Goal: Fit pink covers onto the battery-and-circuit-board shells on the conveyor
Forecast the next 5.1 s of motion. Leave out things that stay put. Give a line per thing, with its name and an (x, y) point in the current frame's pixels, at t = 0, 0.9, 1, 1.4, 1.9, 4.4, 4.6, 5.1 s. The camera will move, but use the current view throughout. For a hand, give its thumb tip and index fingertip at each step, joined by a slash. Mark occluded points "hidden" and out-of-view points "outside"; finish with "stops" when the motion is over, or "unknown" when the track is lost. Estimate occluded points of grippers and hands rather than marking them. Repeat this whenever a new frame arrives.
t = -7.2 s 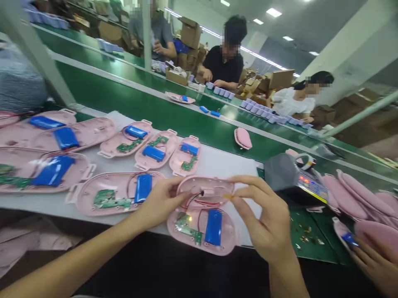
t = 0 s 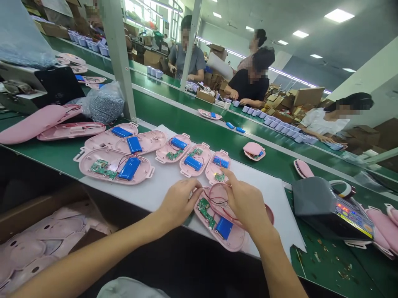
pink oval cover: (233, 203) (208, 189) (207, 190) (205, 189) (213, 193) (239, 138) stops
pink shell with battery and circuit board: (218, 167) (218, 167) (218, 167) (218, 167) (218, 167) (229, 208) (226, 208) (221, 209)
pink oval cover: hidden hidden hidden hidden hidden (296, 269) (265, 211) (260, 206)
left hand: (201, 189)/(201, 193) (202, 191)/(211, 181) (202, 191)/(211, 181) (200, 190)/(211, 180) (206, 196)/(214, 198) (230, 209)/(227, 204) (233, 198)/(231, 196) (214, 182)/(215, 188)
right hand: (230, 185)/(221, 172) (218, 183)/(217, 187) (216, 184)/(215, 188) (211, 180)/(214, 184) (223, 193)/(222, 197) (319, 264)/(308, 257) (290, 226)/(280, 223) (280, 211)/(272, 208)

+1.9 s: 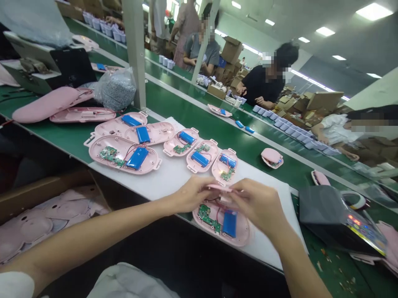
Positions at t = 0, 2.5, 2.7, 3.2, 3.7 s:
pink oval cover: (222, 192) (250, 138) stops
pink shell with battery and circuit board: (225, 166) (235, 209) (231, 209) (226, 209) (228, 206)
pink oval cover: hidden (297, 276) (270, 216) (266, 210) (306, 203)
left hand: (213, 194)/(221, 197) (235, 210)/(232, 205) (239, 199)/(237, 196) (221, 181)/(221, 187) (219, 177)/(213, 186)
right hand: (231, 194)/(229, 198) (324, 274)/(311, 266) (296, 233)/(284, 228) (287, 218)/(277, 213) (326, 194)/(316, 193)

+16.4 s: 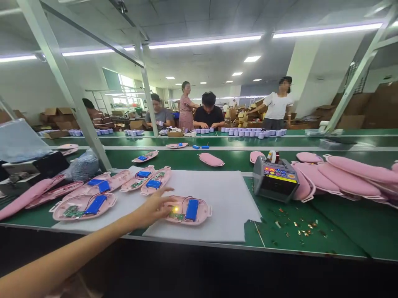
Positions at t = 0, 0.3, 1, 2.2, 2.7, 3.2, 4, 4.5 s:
pink oval cover: hidden hidden (228, 234) (180, 182) (178, 182) (171, 186) (180, 188) (186, 190)
left hand: (172, 207)/(177, 204) (177, 208)/(183, 205) (172, 190)/(172, 193) (160, 184)/(160, 186) (159, 181)/(159, 177) (166, 185)/(170, 186) unknown

